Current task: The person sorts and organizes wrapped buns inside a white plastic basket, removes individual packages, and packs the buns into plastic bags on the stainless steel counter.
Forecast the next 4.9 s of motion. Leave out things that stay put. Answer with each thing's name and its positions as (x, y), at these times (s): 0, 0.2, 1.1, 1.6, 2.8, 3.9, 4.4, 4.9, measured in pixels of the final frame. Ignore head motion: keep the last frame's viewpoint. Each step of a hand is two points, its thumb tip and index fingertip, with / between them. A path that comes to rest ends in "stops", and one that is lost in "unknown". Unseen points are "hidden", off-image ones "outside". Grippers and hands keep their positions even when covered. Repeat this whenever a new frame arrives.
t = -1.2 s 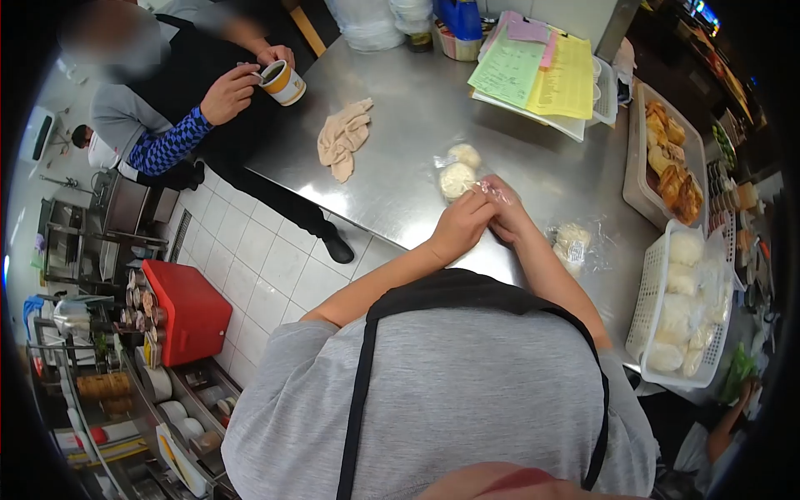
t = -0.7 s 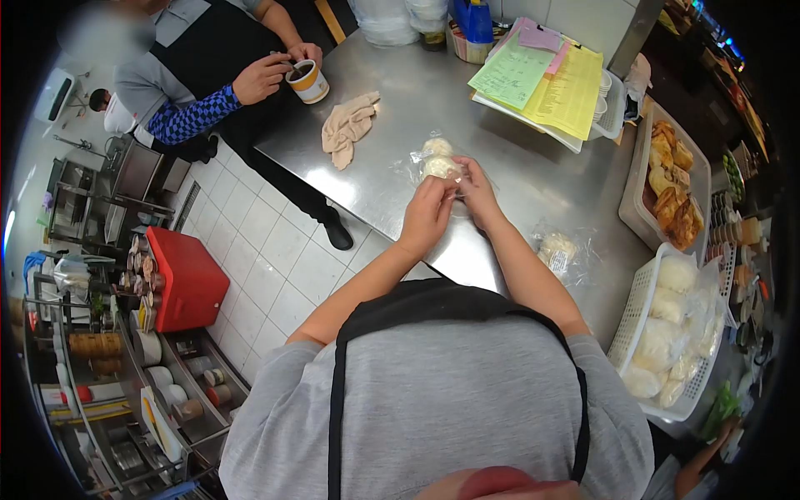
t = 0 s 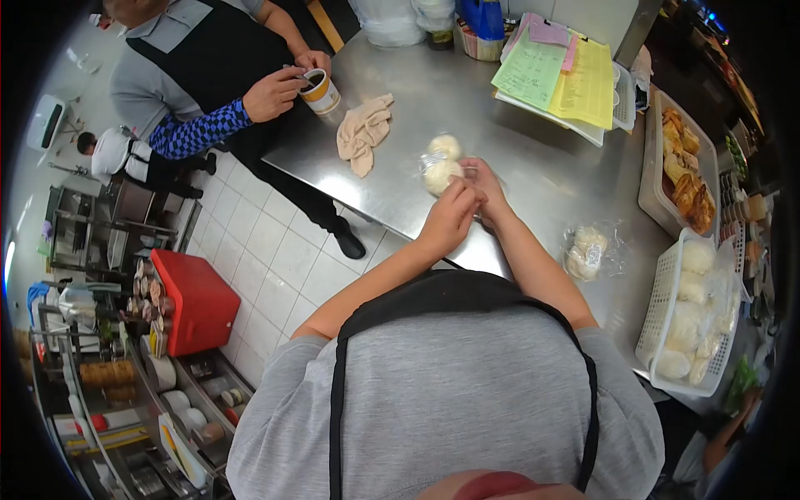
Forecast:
clear plastic bag with two white buns: (444, 169) (466, 156) (446, 158) (458, 182) (488, 147) (484, 145) (456, 153) (440, 151)
left hand: (476, 203)/(481, 198) (473, 191)/(478, 187) (484, 202)/(491, 197) (451, 166)/(434, 163) (452, 201)/(460, 178) (467, 162)/(463, 159) (441, 136)/(432, 135) (432, 154)/(430, 138)
right hand: (458, 171)/(459, 161) (473, 163)/(481, 157) (446, 188)/(466, 172) (503, 183)/(505, 188) (500, 198)/(499, 180) (500, 169)/(509, 169) (462, 144)/(477, 150) (444, 122)/(452, 118)

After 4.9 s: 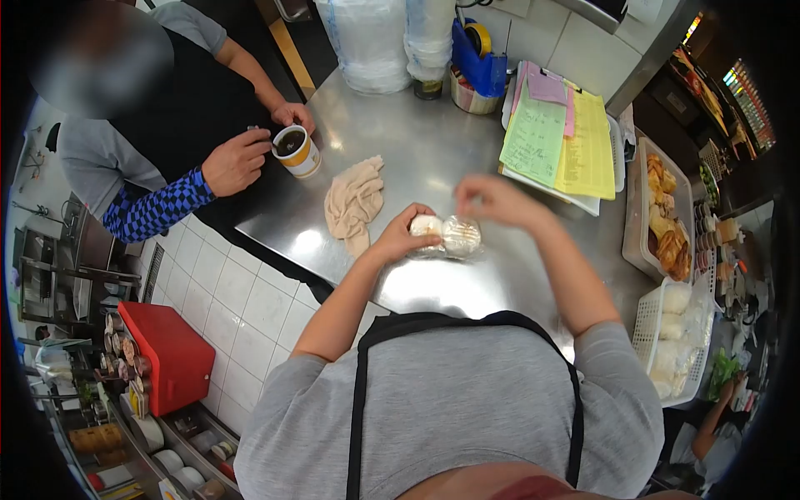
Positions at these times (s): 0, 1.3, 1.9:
clear plastic bag with two white buns: (446, 235) (443, 229) (477, 245)
left hand: (439, 241)/(433, 218) (436, 229)/(427, 213) (474, 245)/(468, 221)
right hand: (460, 215)/(466, 207) (469, 68)/(466, 75) (490, 260)/(505, 236)

